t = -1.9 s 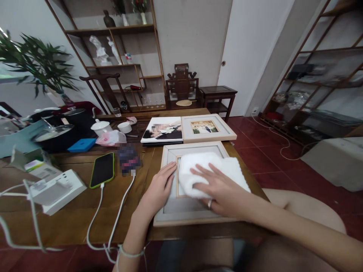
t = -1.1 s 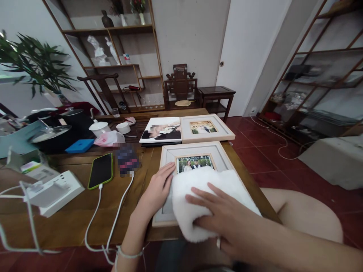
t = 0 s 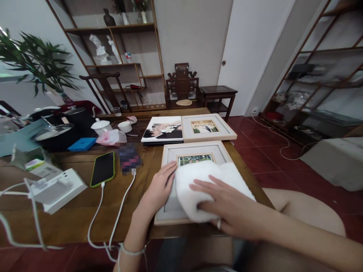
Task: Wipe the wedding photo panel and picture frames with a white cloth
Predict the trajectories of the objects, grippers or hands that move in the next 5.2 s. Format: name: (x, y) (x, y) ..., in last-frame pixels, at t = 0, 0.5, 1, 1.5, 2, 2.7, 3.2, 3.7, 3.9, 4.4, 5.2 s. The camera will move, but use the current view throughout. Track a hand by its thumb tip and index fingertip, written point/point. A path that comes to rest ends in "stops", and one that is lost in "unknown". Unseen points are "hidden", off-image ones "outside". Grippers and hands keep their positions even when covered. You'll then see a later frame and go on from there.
white fluffy cloth: (211, 190) (210, 153) (209, 182) (193, 149) (210, 209) (222, 151) (225, 194) (209, 146) (209, 147) (214, 210) (214, 181)
left hand: (175, 174)/(181, 166) (175, 174)/(181, 166) (175, 174)/(180, 166) (169, 170)/(169, 155) (172, 172)/(174, 163) (177, 176)/(180, 166) stops
right hand: (211, 219)/(196, 209) (202, 170)/(190, 162) (202, 209)/(188, 198) (184, 164)/(175, 158) (206, 247)/(192, 236) (222, 166)/(208, 161) (228, 225)/(205, 221) (205, 159)/(197, 154) (208, 162)/(197, 159) (222, 242)/(203, 237) (218, 208)/(199, 204)

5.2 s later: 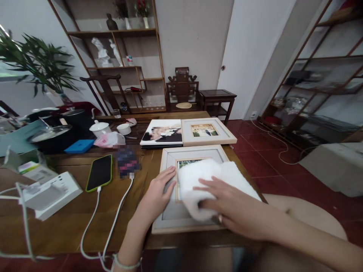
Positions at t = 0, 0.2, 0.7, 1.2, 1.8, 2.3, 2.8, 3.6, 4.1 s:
white fluffy cloth: (214, 187) (220, 216) (207, 148) (221, 216) (194, 177) (224, 188) (196, 158) (220, 151) (192, 162)
left hand: (176, 180)/(179, 172) (175, 181)/(179, 173) (176, 181)/(179, 172) (176, 181)/(178, 171) (164, 174)/(163, 158) (168, 177)/(168, 160) (166, 178)/(168, 159) (169, 178)/(177, 178) (165, 175)/(168, 160)
right hand: (218, 216)/(198, 211) (221, 256)/(202, 247) (203, 162)/(192, 158) (227, 251)/(201, 250) (188, 196)/(175, 191) (231, 222)/(213, 215) (190, 176)/(177, 170) (220, 159)/(207, 158) (183, 183)/(173, 178)

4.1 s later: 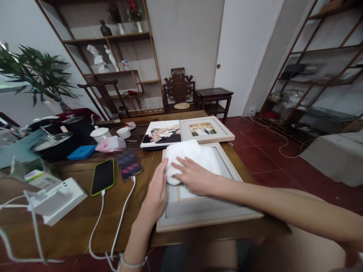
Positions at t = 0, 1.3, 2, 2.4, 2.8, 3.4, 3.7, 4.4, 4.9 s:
white fluffy cloth: (192, 161) (229, 207) (221, 193) (215, 172) (212, 157) (209, 158) (207, 151) (208, 157) (213, 202)
left hand: (166, 175)/(168, 160) (176, 180)/(179, 170) stops
right hand: (184, 182)/(174, 178) (236, 238)/(208, 231) (217, 225)/(198, 216) (212, 187)/(196, 180) (209, 173)/(196, 170) (210, 172)/(198, 168) (202, 166)/(191, 162) (211, 168)/(201, 172) (220, 227)/(202, 225)

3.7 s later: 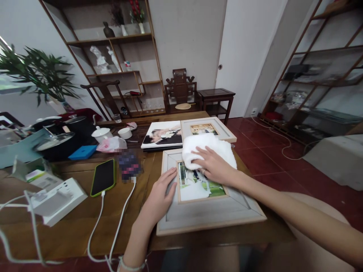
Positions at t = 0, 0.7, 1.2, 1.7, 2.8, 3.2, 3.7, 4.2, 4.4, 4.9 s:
white fluffy cloth: (208, 153) (209, 159) (214, 205) (206, 151) (204, 157) (215, 209) (196, 155) (226, 193) (224, 165) (182, 156)
left hand: (177, 182)/(180, 173) (177, 182)/(180, 173) (176, 183)/(180, 173) (178, 182)/(180, 172) (177, 182)/(181, 172) (174, 181)/(180, 172) (166, 179)/(170, 162) (173, 182)/(179, 171) (177, 183)/(182, 173) (177, 182)/(182, 174)
right hand: (203, 168)/(192, 164) (212, 170)/(202, 174) (221, 232)/(203, 229) (204, 162)/(194, 158) (201, 171)/(190, 168) (211, 244)/(196, 236) (192, 170)/(177, 167) (231, 224)/(209, 217) (229, 182)/(212, 178) (183, 168)/(170, 170)

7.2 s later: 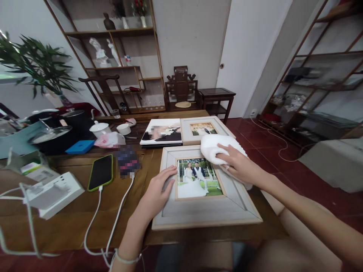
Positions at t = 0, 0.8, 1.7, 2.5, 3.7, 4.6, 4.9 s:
white fluffy cloth: (225, 153) (215, 203) (194, 181) (227, 219) (234, 173) (238, 185) (222, 152)
left hand: (174, 179)/(180, 172) (171, 177)/(179, 173) (168, 176)/(169, 161) (173, 180)/(176, 168) stops
right hand: (226, 165)/(214, 161) (209, 234)/(195, 227) (181, 202)/(173, 197) (243, 255)/(225, 264) (245, 193)/(229, 190) (255, 210)/(236, 208) (225, 161)/(211, 159)

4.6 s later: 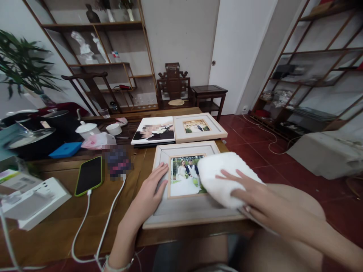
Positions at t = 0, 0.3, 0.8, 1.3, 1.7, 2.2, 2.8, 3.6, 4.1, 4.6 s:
white fluffy cloth: (230, 180) (214, 148) (211, 148) (184, 150) (199, 148) (221, 166) (212, 154) (232, 184) (241, 194) (239, 200)
grey picture frame with green garden wedding photo: (191, 177) (191, 177) (192, 177) (192, 177) (191, 177) (191, 176) (193, 175) (190, 175) (176, 147) (160, 111)
left hand: (168, 180)/(172, 168) (167, 180)/(171, 168) (167, 180)/(171, 168) (168, 180)/(171, 168) (167, 179)/(170, 169) (167, 180)/(170, 168) (164, 178)/(170, 168) (162, 177)/(157, 168) unknown
right hand: (247, 203)/(228, 203) (217, 157)/(204, 156) (213, 155)/(201, 155) (180, 156)/(172, 159) (198, 155)/(190, 158) (224, 185)/(211, 187) (206, 160)/(195, 154) (261, 210)/(251, 217) (252, 221)/(250, 231) (262, 134)/(238, 128)

